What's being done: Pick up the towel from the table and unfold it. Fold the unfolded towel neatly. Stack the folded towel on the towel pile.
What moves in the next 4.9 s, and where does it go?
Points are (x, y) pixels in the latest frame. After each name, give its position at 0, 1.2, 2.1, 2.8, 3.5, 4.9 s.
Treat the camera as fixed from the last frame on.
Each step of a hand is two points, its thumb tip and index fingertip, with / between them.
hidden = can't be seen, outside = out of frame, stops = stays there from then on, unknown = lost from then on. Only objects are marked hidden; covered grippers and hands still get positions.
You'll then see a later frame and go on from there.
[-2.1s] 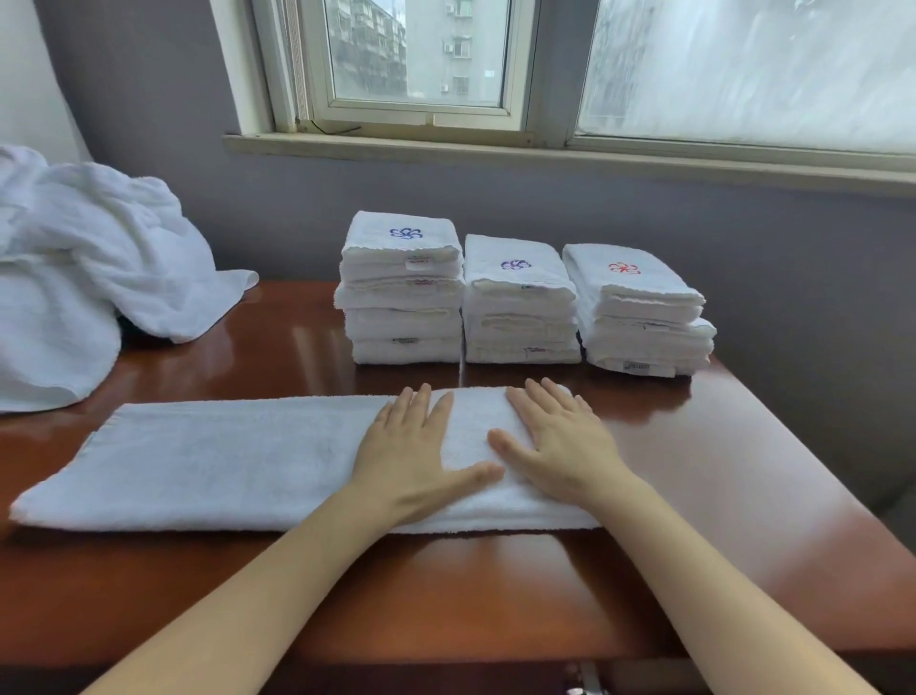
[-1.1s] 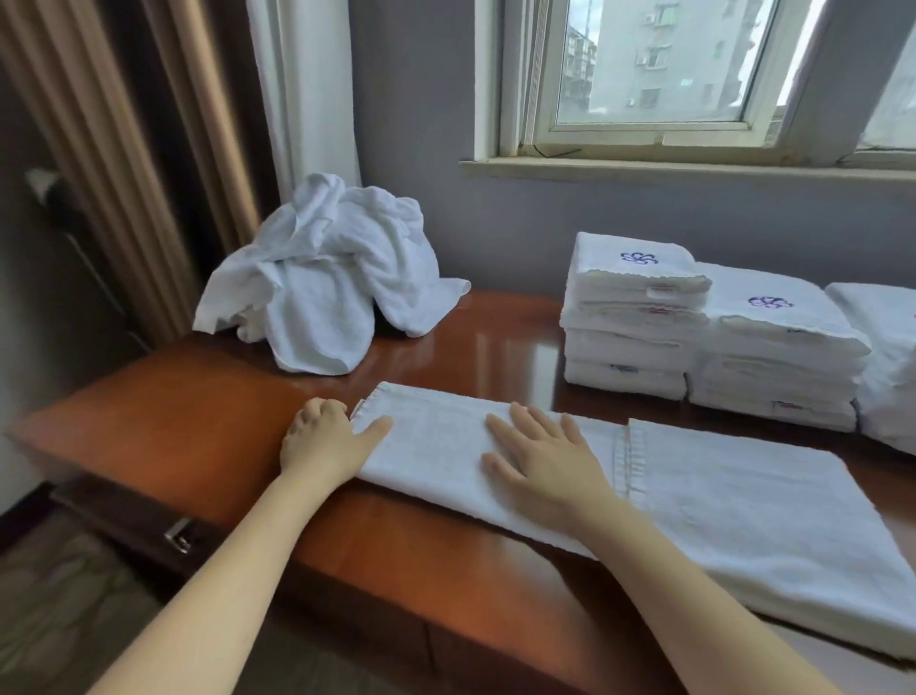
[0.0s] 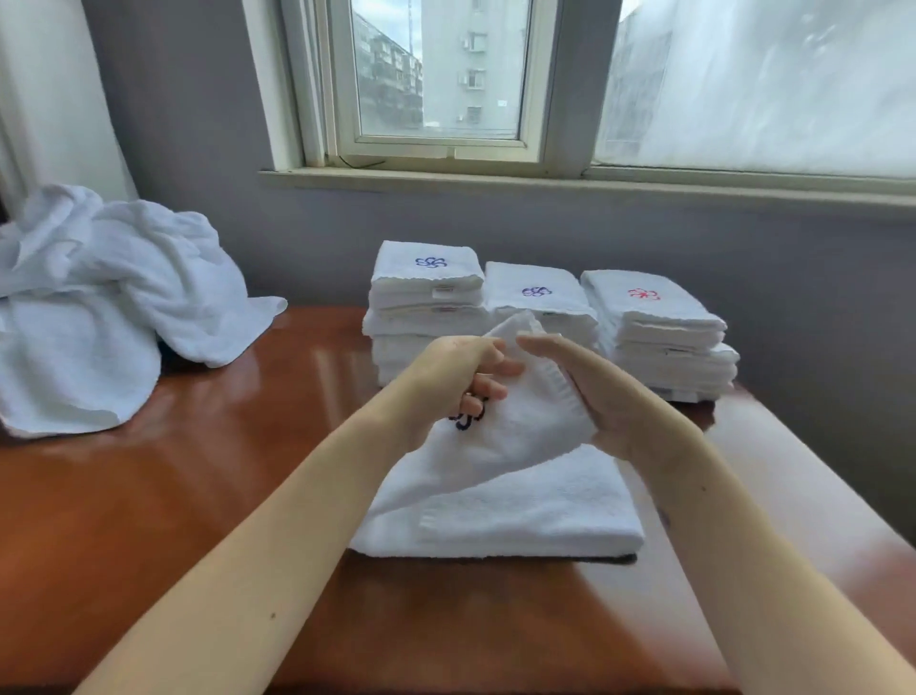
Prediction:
white towel with blue flower logo: (494, 473) (498, 491) (473, 507) (473, 487) (554, 260) (535, 277)
left hand: (491, 359)/(511, 347) (502, 454)/(483, 405) (418, 514)/(402, 446) (392, 574)/(420, 447) (493, 269)/(518, 183) (520, 267)/(522, 247)
right hand: (512, 343)/(485, 360) (550, 416)/(534, 403) (531, 519)/(513, 458) (581, 582)/(536, 447) (658, 295)/(639, 193) (577, 260)/(564, 239)

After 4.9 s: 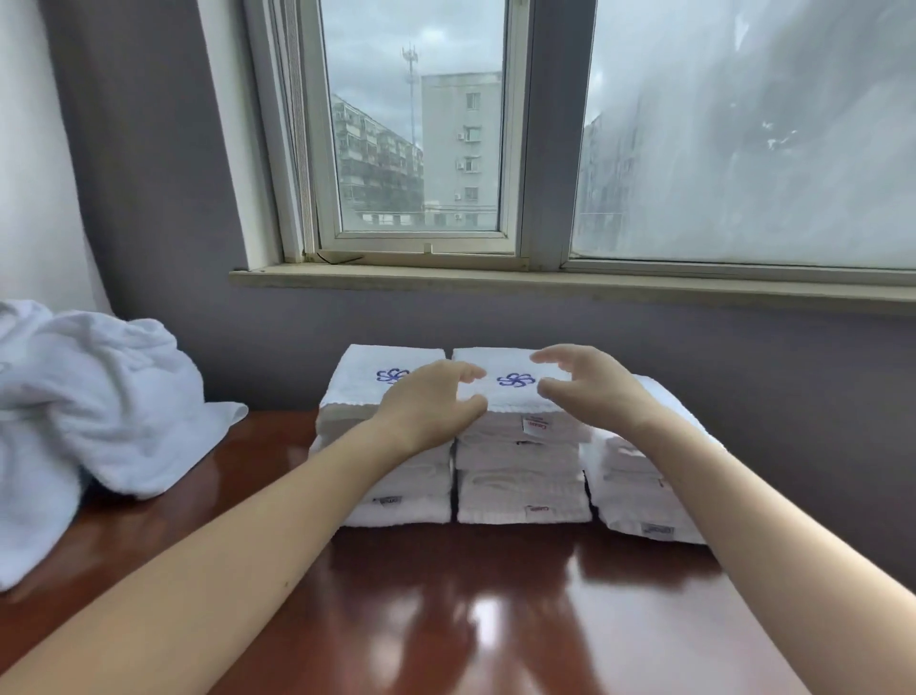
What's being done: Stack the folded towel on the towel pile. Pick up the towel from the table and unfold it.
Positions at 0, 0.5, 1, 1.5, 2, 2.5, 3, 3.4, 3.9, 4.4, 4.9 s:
white towel with dark red flower logo: (17, 344) (17, 344) (17, 344) (17, 344) outside outside outside outside outside (26, 535) (274, 606)
left hand: (480, 392)/(484, 366) (287, 505)/(300, 453) (13, 543)/(32, 485) outside outside outside outside outside outside outside (160, 403)/(186, 354)
right hand: (545, 383)/(530, 356) (345, 484)/(317, 434) (130, 507)/(114, 461) (22, 465)/(13, 423) (27, 435)/(15, 407) (25, 423)/(11, 373) (11, 452)/(1, 403) (58, 450)/(51, 408) (73, 435)/(19, 362) (23, 514)/(36, 514) (248, 553)/(230, 580)

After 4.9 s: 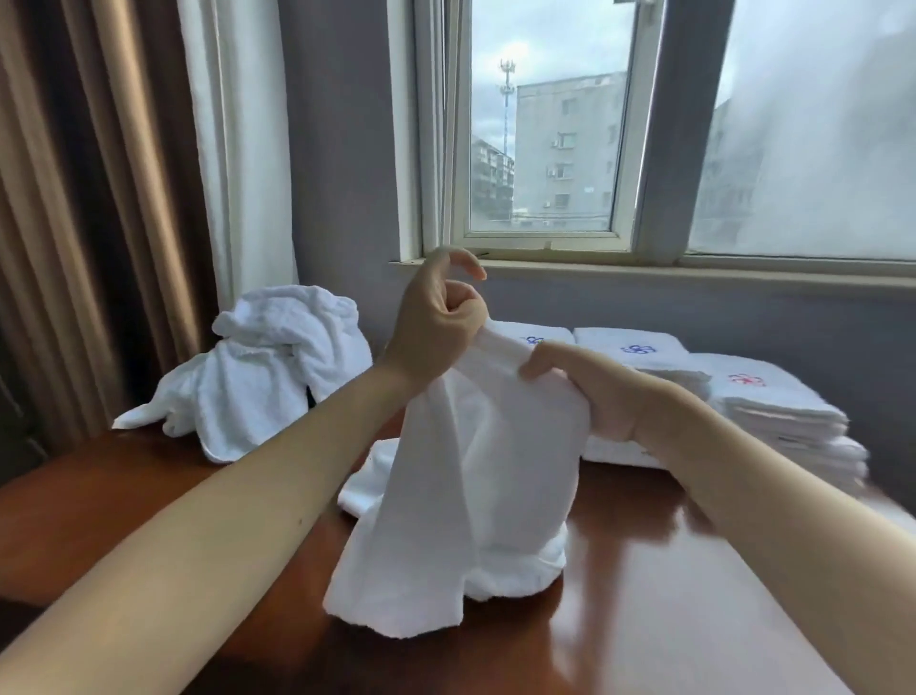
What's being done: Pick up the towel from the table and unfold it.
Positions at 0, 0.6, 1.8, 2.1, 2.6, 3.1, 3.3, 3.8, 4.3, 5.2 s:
white towel with dark red flower logo: (465, 480) (589, 502) (567, 561) (555, 634) (568, 638) (584, 597) (581, 584) (584, 587) (596, 595) (576, 637)
left hand: (460, 309)/(480, 281) (550, 350)/(548, 337) (446, 324)/(437, 330) (471, 443)/(483, 417) (616, 538)/(610, 500) (585, 472)/(594, 453) (575, 468)/(584, 443) (583, 465)/(584, 462) (627, 451)/(610, 454) (641, 549)/(591, 541)
right hand: (524, 385)/(507, 403) (668, 423)/(710, 399) (617, 392)/(642, 374) (621, 468)/(598, 462) (710, 558)/(693, 524) (679, 492)/(685, 481) (676, 484)/(682, 485) (674, 498)/(679, 488) (718, 488)/(723, 474) (791, 548)/(778, 559)

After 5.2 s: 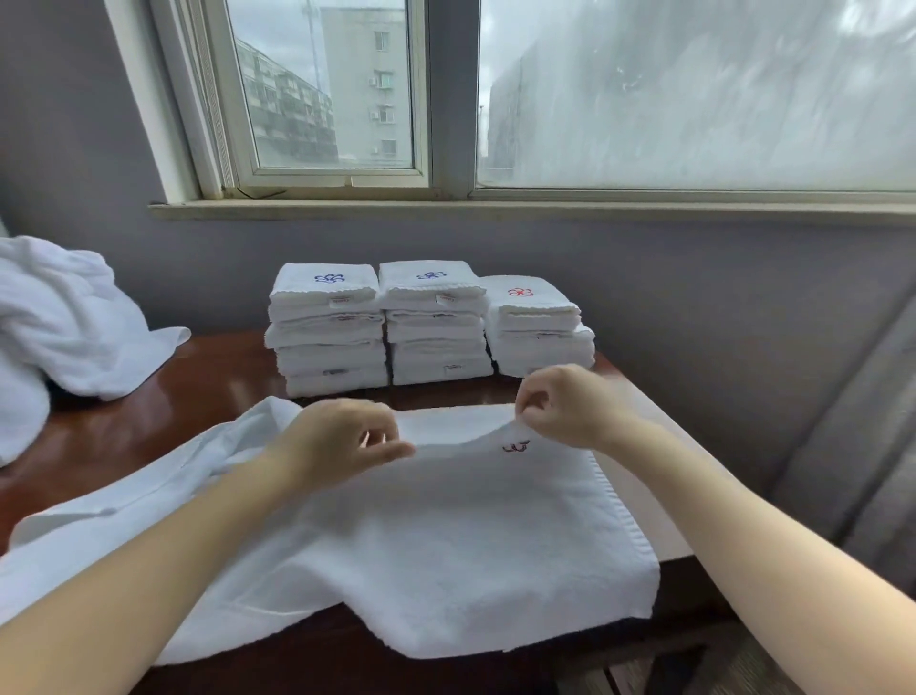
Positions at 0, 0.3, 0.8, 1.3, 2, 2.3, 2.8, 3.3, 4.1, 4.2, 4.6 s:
white towel with dark red flower logo: (365, 530) (361, 530) (401, 516) (445, 505) (475, 485) (446, 486) (445, 480) (452, 473) (385, 481) (385, 486) (358, 490)
left hand: (412, 439)/(383, 448) (429, 454)/(436, 437) (484, 438)/(492, 410) (549, 428)/(555, 409) (232, 430)/(241, 424) (175, 493)/(195, 472) (238, 490)/(233, 457) (252, 434)/(247, 431) (162, 486)/(114, 477) (133, 515)/(90, 482) outside/(38, 473)
right hand: (532, 410)/(525, 421) (522, 418)/(500, 408) (530, 425)/(527, 397) (588, 417)/(584, 392) (296, 443)/(274, 416) (278, 526)/(201, 499) (237, 397)/(251, 399) (260, 326)/(255, 331) (203, 444)/(188, 451) (196, 462)/(188, 469) (112, 568)/(100, 540)

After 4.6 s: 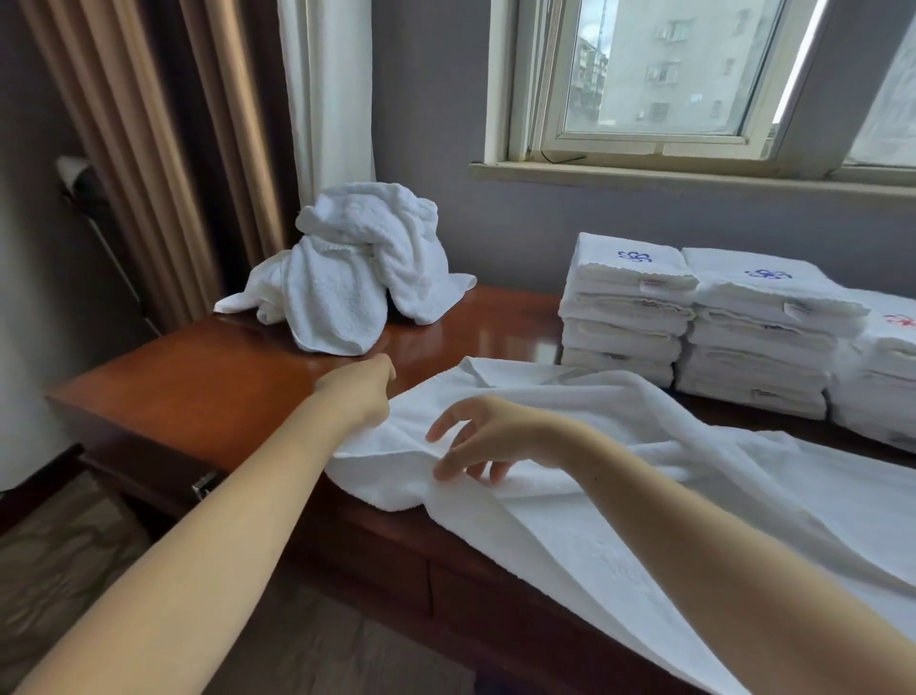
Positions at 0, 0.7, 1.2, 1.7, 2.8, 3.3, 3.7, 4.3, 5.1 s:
white towel with dark red flower logo: (651, 502) (654, 530) (651, 530) (657, 535) (688, 551) (618, 532) (601, 511) (593, 509) (592, 503)
left hand: (366, 398)/(389, 372) (473, 369)/(473, 354) (526, 372)/(528, 364) (517, 361)/(512, 368) (501, 401)/(497, 401) (487, 384)/(485, 383) (457, 355)/(453, 339) (405, 363)/(396, 338) (436, 353)/(444, 340)
right hand: (438, 472)/(428, 443) (572, 366)/(560, 366) (640, 389)/(640, 404) (633, 419)/(639, 414) (601, 418)/(579, 422) (551, 407)/(547, 396) (549, 385)/(541, 376) (491, 397)/(486, 385) (491, 395)/(491, 371)

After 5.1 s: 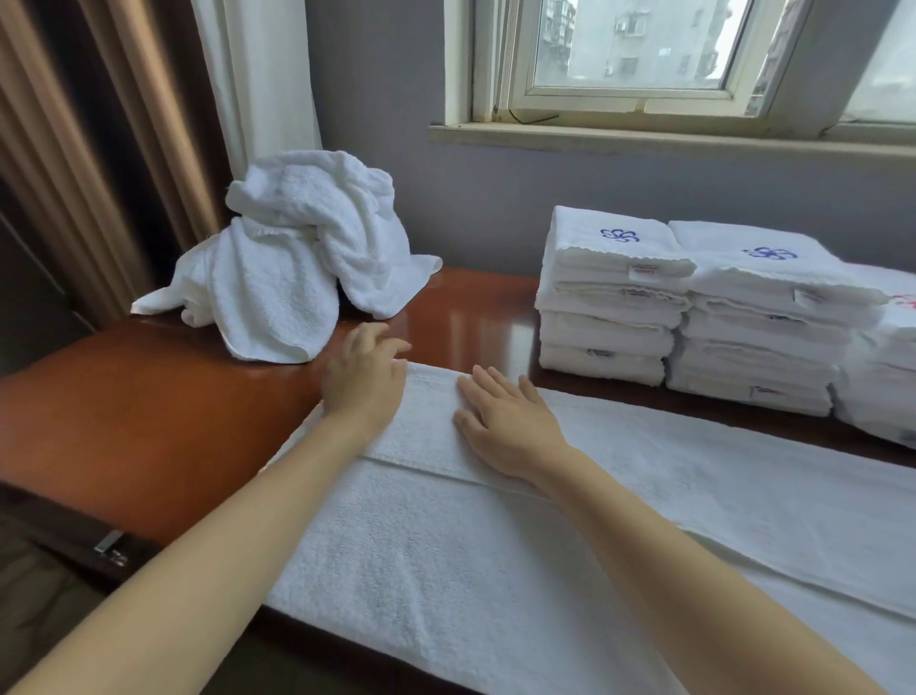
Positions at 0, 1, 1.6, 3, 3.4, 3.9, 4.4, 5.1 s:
white towel with dark red flower logo: (580, 530) (624, 552) (659, 572) (696, 506) (677, 483) (694, 490) (701, 492) (702, 510)
left hand: (395, 357)/(404, 341) (653, 435)/(647, 406) (691, 532)/(697, 475) (662, 405)/(650, 409) (644, 412)/(655, 405) outside outside outside
right hand: (461, 406)/(460, 374) (697, 452)/(690, 418) (771, 533)/(767, 485) outside outside outside outside outside

